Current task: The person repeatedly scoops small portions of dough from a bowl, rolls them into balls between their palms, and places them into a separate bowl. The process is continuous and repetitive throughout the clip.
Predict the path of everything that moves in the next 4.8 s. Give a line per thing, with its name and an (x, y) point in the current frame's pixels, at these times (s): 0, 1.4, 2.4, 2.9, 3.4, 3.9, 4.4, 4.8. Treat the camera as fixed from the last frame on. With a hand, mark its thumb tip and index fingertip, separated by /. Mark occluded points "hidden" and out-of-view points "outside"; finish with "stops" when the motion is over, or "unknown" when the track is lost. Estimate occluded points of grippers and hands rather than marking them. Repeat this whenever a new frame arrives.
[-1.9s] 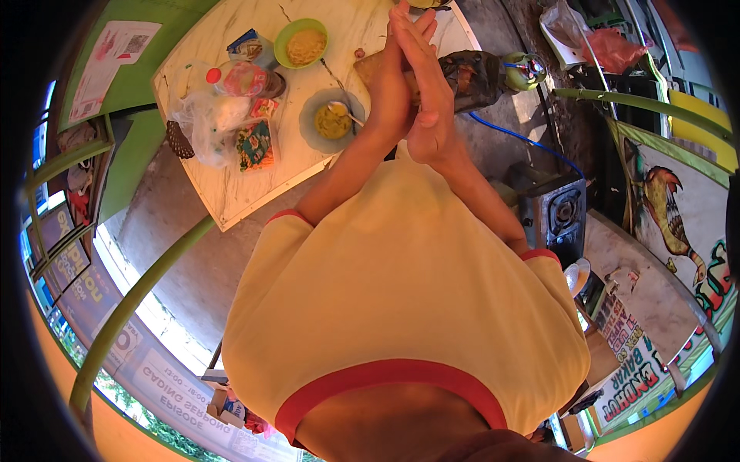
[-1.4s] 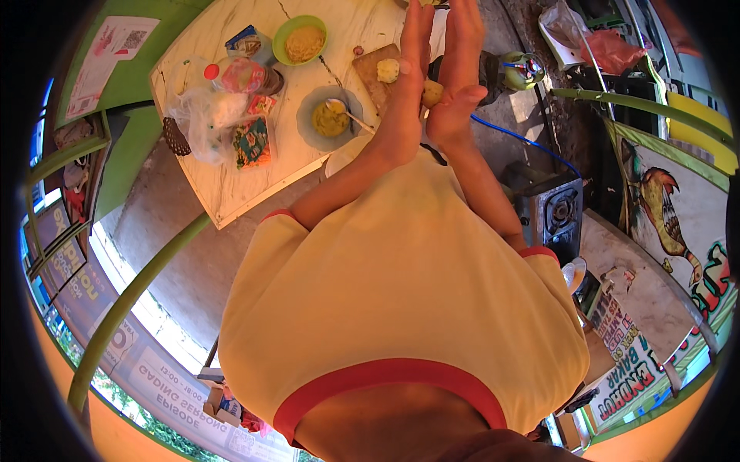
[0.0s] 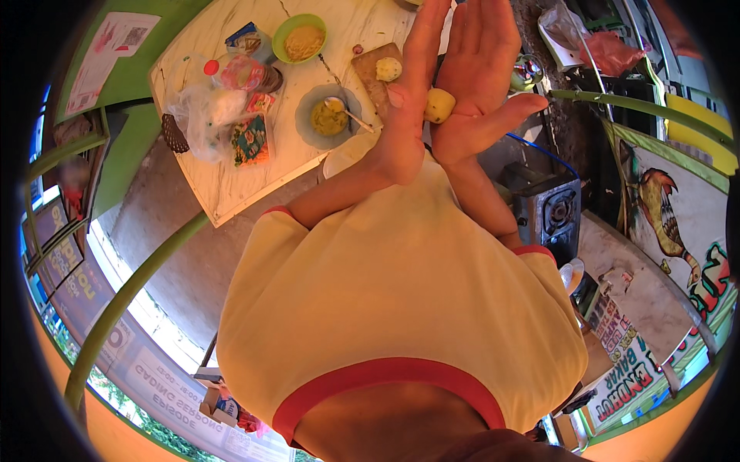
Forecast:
small yellow dough ball: (438, 105) (426, 111) (379, 71) (375, 70) (421, 55) (435, 39) (409, 55) (389, 68)
left hand: (422, 85)/(450, 1) (352, 91)/outside (354, 19)/outside (351, 14)/outside (338, 20)/(386, 0) (344, 31)/(379, 15) (360, 37)/(396, 25) (362, 25)/(413, 9)
right hand: (564, 130)/outside (520, 139)/outside (394, 95)/(391, 62) (391, 83)/(391, 48) (445, 32)/(411, 26) (471, 19)/(435, 17) (473, 16)/(461, 50) (414, 50)/(373, 31)

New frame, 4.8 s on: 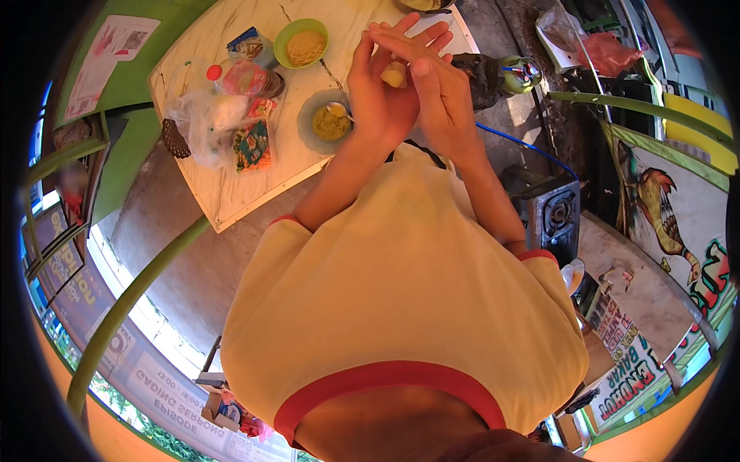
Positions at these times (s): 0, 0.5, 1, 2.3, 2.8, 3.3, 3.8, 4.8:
small yellow dough ball: (394, 75) (427, 88) (418, 123) (441, 130) (458, 143) (454, 137) (461, 135) (439, 127)
left hand: (367, 32)/(416, 15) (346, 71)/outside (342, 124)/outside (356, 34)/outside (385, 34)/(454, 11) (503, 94)/(515, 21) (546, 143)/(517, 3) (434, 40)/outside
right hand: (421, 58)/(379, 38) (473, 86)/outside unknown

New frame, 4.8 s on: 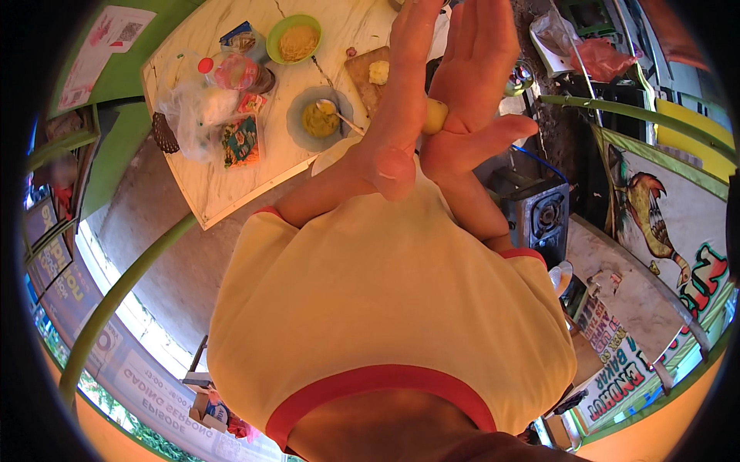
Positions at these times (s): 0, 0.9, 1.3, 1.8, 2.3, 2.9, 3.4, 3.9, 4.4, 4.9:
small yellow dough ball: (434, 115) (428, 109) (413, 99) (384, 76) (384, 74) (385, 77) (387, 75) (384, 78) (314, 120) (319, 129)
left hand: (434, 22)/outside (484, 86)/outside (292, 67)/outside (296, 23)/outside (305, 23)/outside (320, 19)/outside (335, 14)/outside (357, 14)/(424, 0) (312, 111)/(300, 129) (303, 116)/(305, 111)

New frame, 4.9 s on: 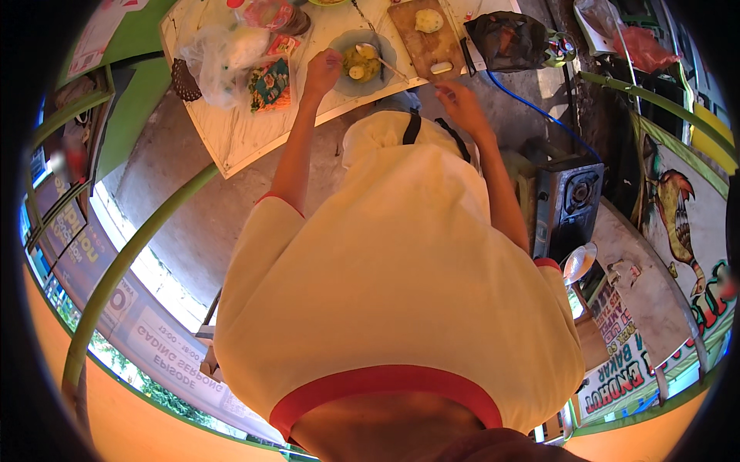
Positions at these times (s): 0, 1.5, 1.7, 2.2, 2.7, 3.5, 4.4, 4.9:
left hand: (338, 61)/(341, 56) (328, 104)/(330, 100) (325, 106)/(327, 101) (331, 99)/(332, 94) (337, 91)/(337, 87) (336, 80)/(340, 81) (316, 115)/(323, 113) (320, 100)/(326, 98)
right hand: (438, 94)/(437, 84) (406, 64)/(404, 64) (407, 67)/(404, 67) (409, 65)/(406, 65) (410, 71)/(407, 69) (400, 66)/(403, 67) (417, 33)/(433, 7) (412, 24)/(435, 3)

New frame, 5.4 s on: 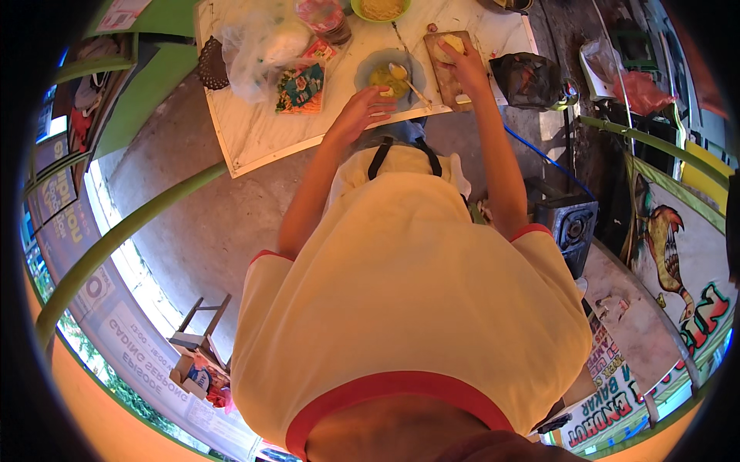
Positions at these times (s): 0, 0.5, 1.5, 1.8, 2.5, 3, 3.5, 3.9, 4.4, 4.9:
large yellow dough lump: (452, 45) (428, 72) (450, 73) (458, 72) (461, 62) (452, 61) (454, 57) (460, 56) hidden hidden
small yellow dough ball: hidden hidden hidden hidden hidden (488, 56) (492, 71) (497, 70) (475, 55) (468, 49)
left hand: (376, 87)/(390, 90) (415, 47)/(440, 64) (457, 50)/(467, 75) (459, 51)/(472, 76) (464, 43)/(474, 64) (450, 40)/(465, 57) (468, 63)/(453, 50) (475, 56)/(467, 38) (479, 31)/(498, 45) (474, 19)/(493, 31)
right hand: (438, 45)/(443, 39) (436, 75)/(439, 47) (470, 77)/(464, 60) (479, 76)/(475, 63) (477, 64)/(478, 52) (488, 57)/(482, 52) (502, 65)/(496, 63) (505, 63)/(499, 62) (485, 57)/(481, 47) (514, 48)/(508, 32)

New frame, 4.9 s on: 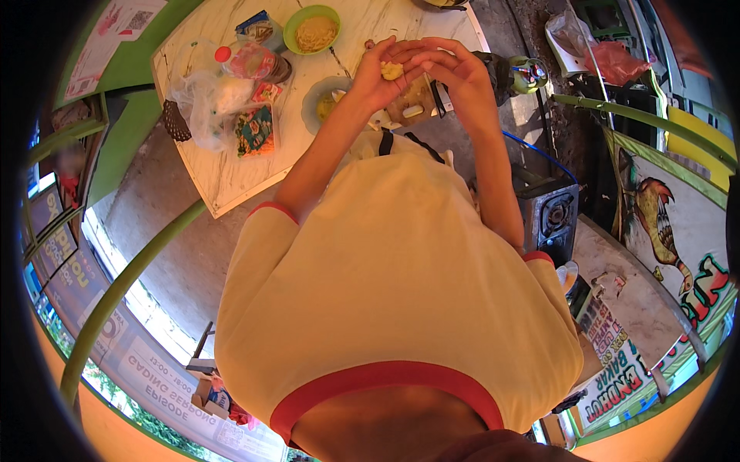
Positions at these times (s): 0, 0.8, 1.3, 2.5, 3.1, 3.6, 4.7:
small yellow dough ball: (392, 70) (393, 62) (396, 65) (444, 106) (437, 102) (435, 101) hidden
left hand: (392, 38)/(416, 43) (384, 27)/(420, 24) (392, 22)/(428, 17) (415, 66)/(432, 2) (435, 36)/outside (425, 32)/(436, 6) (369, 39)/(407, 26)
right hand: (428, 66)/(421, 48) (402, 69)/(397, 51) (397, 63)/(411, 21) (522, 105)/outside (512, 113)/outside (515, 117)/(456, 32) (483, 34)/(461, 68)

